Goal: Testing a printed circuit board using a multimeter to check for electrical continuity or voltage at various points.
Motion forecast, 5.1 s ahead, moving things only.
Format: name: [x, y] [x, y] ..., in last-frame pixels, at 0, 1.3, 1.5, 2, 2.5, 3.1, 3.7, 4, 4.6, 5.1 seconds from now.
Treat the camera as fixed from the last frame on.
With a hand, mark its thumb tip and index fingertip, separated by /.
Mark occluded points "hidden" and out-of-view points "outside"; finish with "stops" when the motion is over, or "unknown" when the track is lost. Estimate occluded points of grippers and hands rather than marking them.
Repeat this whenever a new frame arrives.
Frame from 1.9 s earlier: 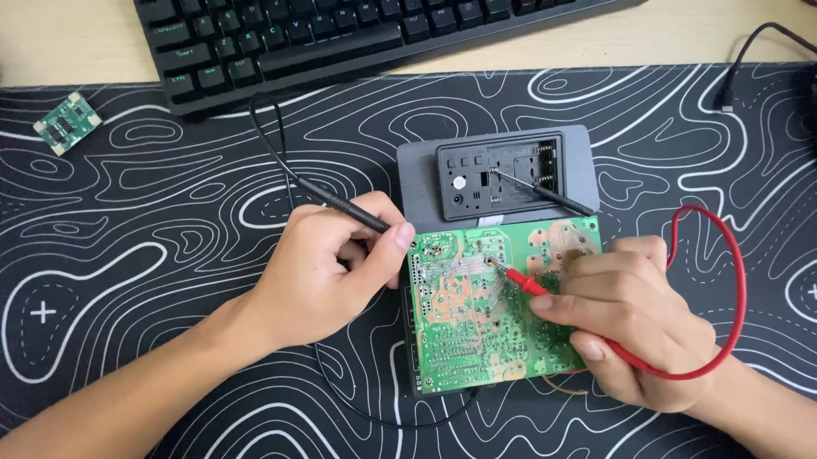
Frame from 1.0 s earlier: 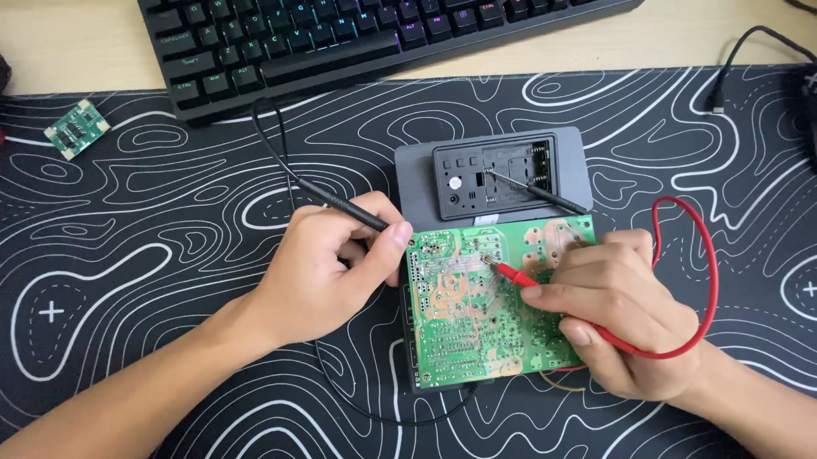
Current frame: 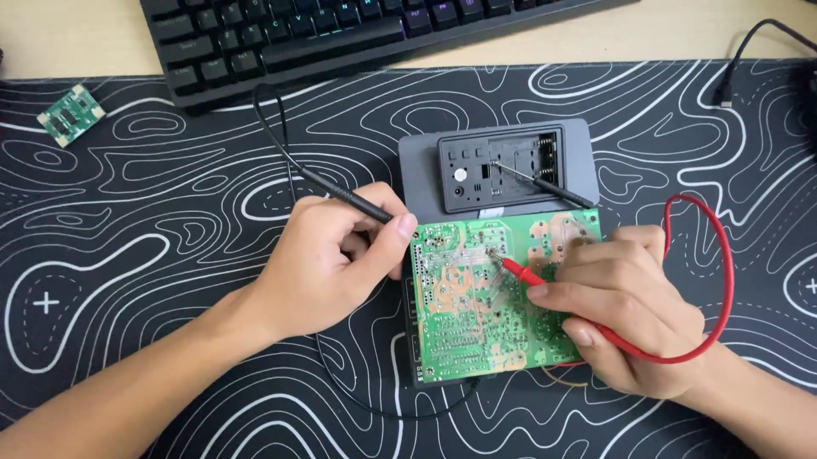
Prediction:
red multimeter probe: [571, 307] [573, 295] [568, 255] [560, 252] [570, 262] [581, 279] [577, 292] stops
right hand: [578, 320]/[541, 295] [578, 311]/[539, 288] [544, 270]/[544, 242] [532, 258]/[532, 242] [545, 267]/[546, 258] [565, 282]/[554, 276] [551, 280]/[550, 279] [554, 282]/[553, 283] [554, 272]/[557, 281] [550, 281]/[552, 282]

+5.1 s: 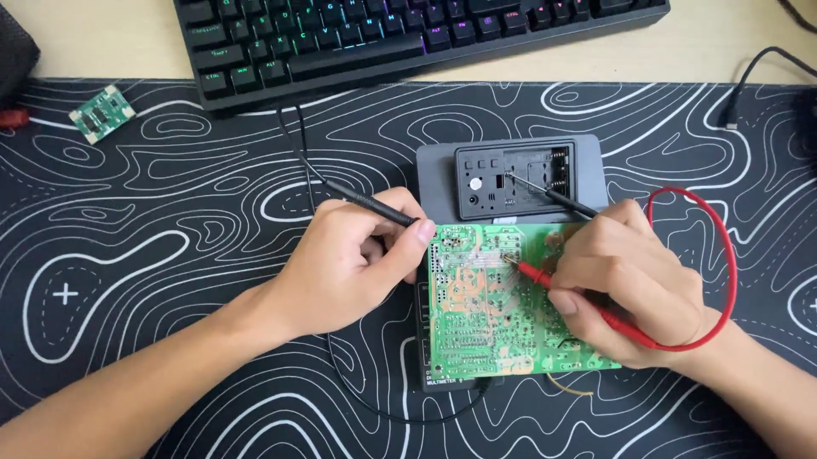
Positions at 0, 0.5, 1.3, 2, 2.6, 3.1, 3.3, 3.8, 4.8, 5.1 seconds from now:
red multimeter probe: [585, 305] [583, 311] [586, 358] [593, 356] [584, 346] [583, 338] [585, 326] stops
black multimeter probe: [377, 207] [385, 199] [388, 202] [377, 203] [365, 255] [360, 253] stops
large green circuit board: [525, 300] [525, 300] [524, 301] [525, 305] [517, 303] stops
left hand: [427, 230]/[417, 268] [429, 229]/[413, 271] [432, 237]/[419, 258] [424, 213]/[390, 293] [421, 243]/[393, 275] [419, 237]/[394, 273] stops
right hand: [561, 289]/[562, 290] [552, 295]/[556, 296] [553, 356]/[546, 346] [568, 349]/[555, 351] [562, 331]/[545, 337] [564, 317]/[546, 330] [570, 306]/[553, 318] [568, 305]/[548, 311] stops

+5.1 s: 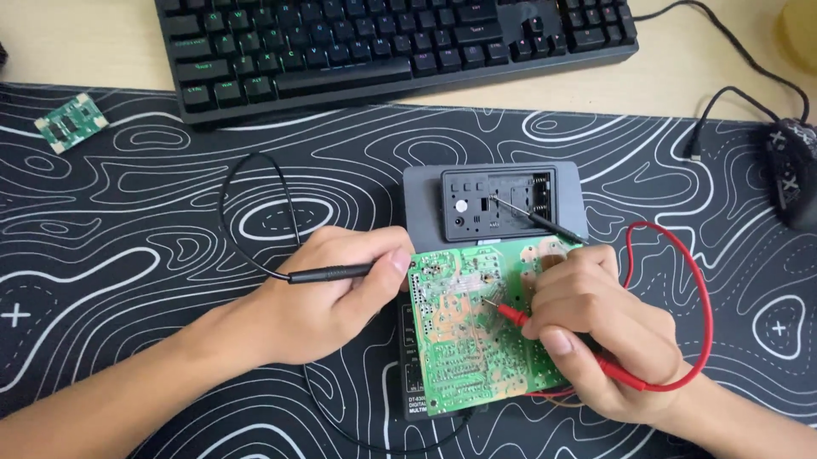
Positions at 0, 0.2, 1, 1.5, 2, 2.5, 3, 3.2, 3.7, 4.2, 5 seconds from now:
red multimeter probe: [569, 347] [568, 349] [594, 341] [580, 322] [576, 327] [578, 330] [578, 330] [577, 329] [576, 328] [573, 319] [544, 320]
right hand: [551, 330]/[531, 336] [549, 331]/[530, 340] [580, 323]/[555, 339] [564, 302]/[542, 308] [555, 309]/[536, 311] [557, 311]/[538, 316] [557, 313]/[538, 315] [557, 313]/[538, 314] [557, 310]/[537, 312] [557, 301]/[535, 304] [526, 350]/[515, 294]

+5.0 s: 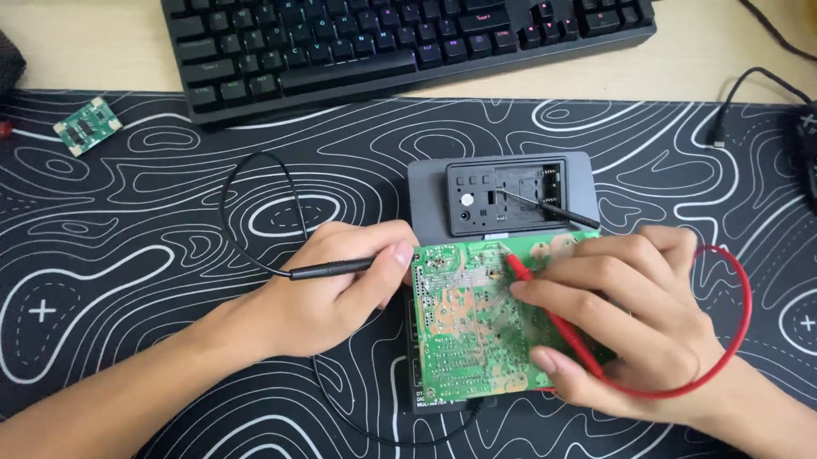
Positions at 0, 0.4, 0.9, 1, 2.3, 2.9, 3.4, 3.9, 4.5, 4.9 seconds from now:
red multimeter probe: [553, 316] [550, 341] [548, 334] [548, 333] [561, 340] stops
right hand: [534, 347]/[523, 290] [524, 379]/[521, 313] [535, 366]/[516, 308] [534, 364]/[515, 306] [553, 343]/[526, 313] [562, 333]/[526, 309] [557, 345]/[526, 311] [550, 342]/[525, 310] [557, 335]/[527, 310] [556, 335]/[525, 312]

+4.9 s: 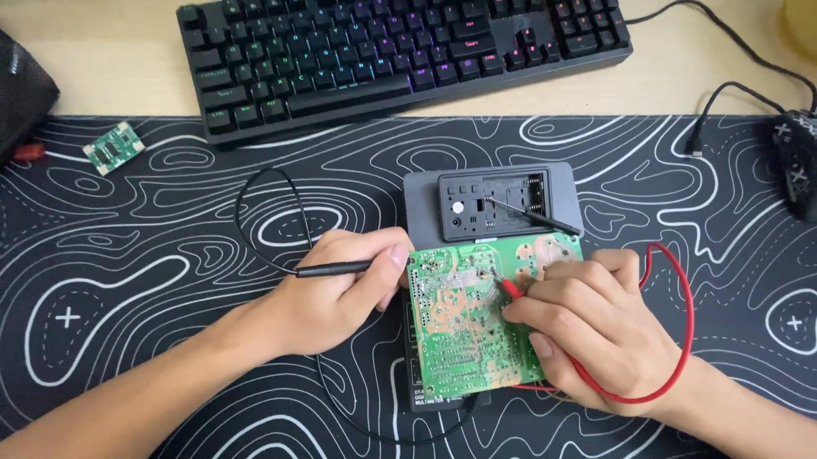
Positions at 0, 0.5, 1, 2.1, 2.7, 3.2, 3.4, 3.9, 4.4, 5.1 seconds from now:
red multimeter probe: [551, 337] [552, 334] [550, 334] [549, 326] [545, 317] [546, 325] [547, 326] [542, 324] [539, 329] [524, 329]
right hand: [542, 331]/[514, 312] [545, 331]/[514, 311] [546, 330]/[515, 313] [539, 324]/[514, 305] [529, 321]/[515, 273] [535, 324]/[513, 269] [537, 317]/[510, 271] [526, 326]/[511, 272] [515, 365]/[515, 277] [491, 365]/[509, 276]

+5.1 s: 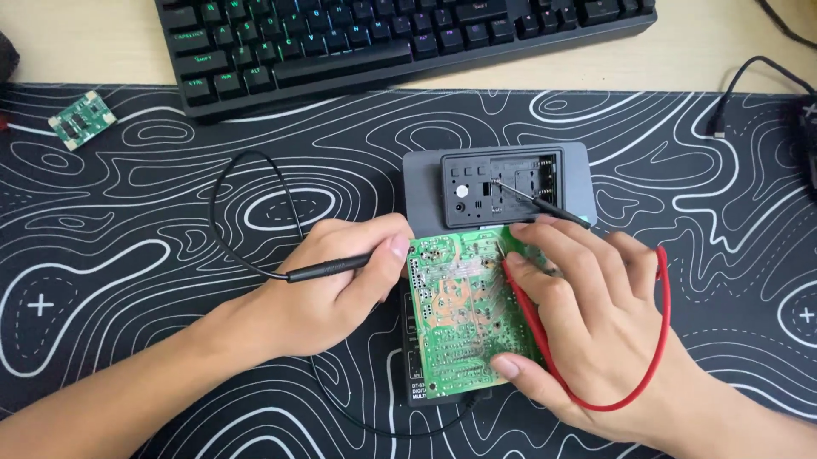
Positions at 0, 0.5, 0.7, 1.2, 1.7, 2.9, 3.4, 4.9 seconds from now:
red multimeter probe: [532, 324] [549, 312] [544, 313] [534, 322] [540, 318] [544, 317] [542, 321] [534, 321]
right hand: [497, 363]/[517, 267] [537, 329]/[520, 264] [534, 325]/[518, 261] [517, 338]/[516, 264] [532, 331]/[522, 266] [547, 328]/[519, 266] [537, 333]/[521, 269] [532, 329]/[513, 272]

